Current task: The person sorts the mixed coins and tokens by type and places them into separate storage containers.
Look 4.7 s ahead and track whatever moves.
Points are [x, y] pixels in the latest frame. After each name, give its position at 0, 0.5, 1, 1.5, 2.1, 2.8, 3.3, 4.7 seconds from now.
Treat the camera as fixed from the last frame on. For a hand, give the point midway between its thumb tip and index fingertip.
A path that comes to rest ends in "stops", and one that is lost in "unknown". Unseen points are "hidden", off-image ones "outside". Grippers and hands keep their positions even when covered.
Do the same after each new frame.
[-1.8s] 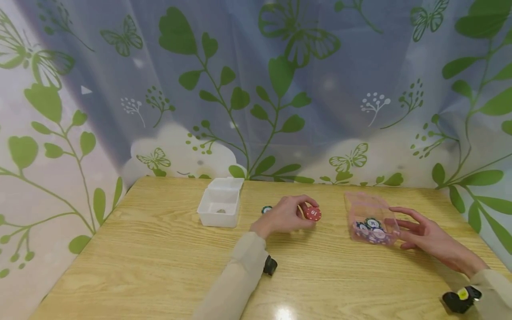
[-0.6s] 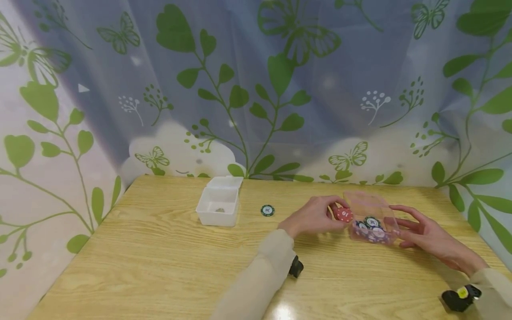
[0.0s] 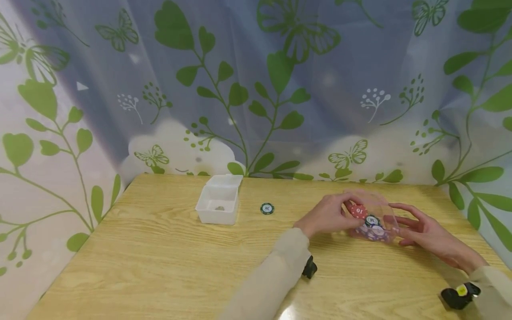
left hand: [357, 212] [362, 207] [361, 209] [360, 209] [358, 209] [346, 206] [335, 205] [297, 198]

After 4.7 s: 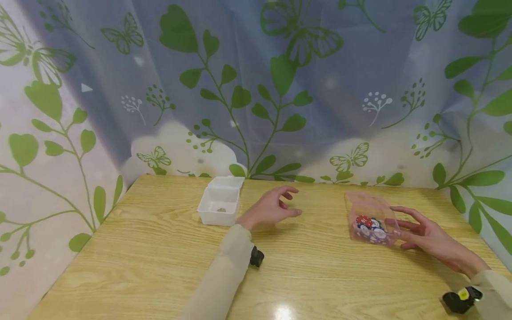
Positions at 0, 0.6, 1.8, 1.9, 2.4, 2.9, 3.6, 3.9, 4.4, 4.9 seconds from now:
green poker chip: [269, 210] [269, 210] [270, 211] [271, 212] [274, 215] [277, 214] [298, 211] [312, 214] [329, 215] [340, 216]
left hand: [298, 200] [277, 200] [275, 211] [276, 212] [275, 214] [278, 215] [299, 212] [311, 214] [328, 215] [339, 216]

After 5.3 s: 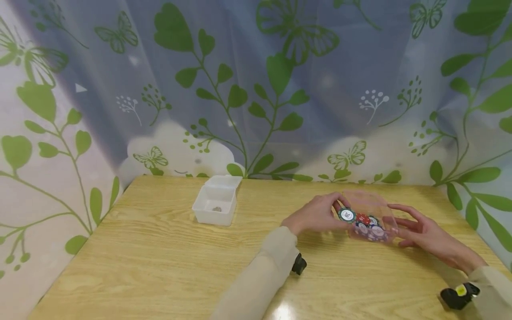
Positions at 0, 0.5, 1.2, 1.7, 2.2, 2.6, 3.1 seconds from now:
green poker chip: [346, 214] [358, 214] [365, 213] [374, 220] stops
left hand: [346, 216] [355, 215] [364, 214] [361, 210] [338, 205] [318, 205] [304, 207]

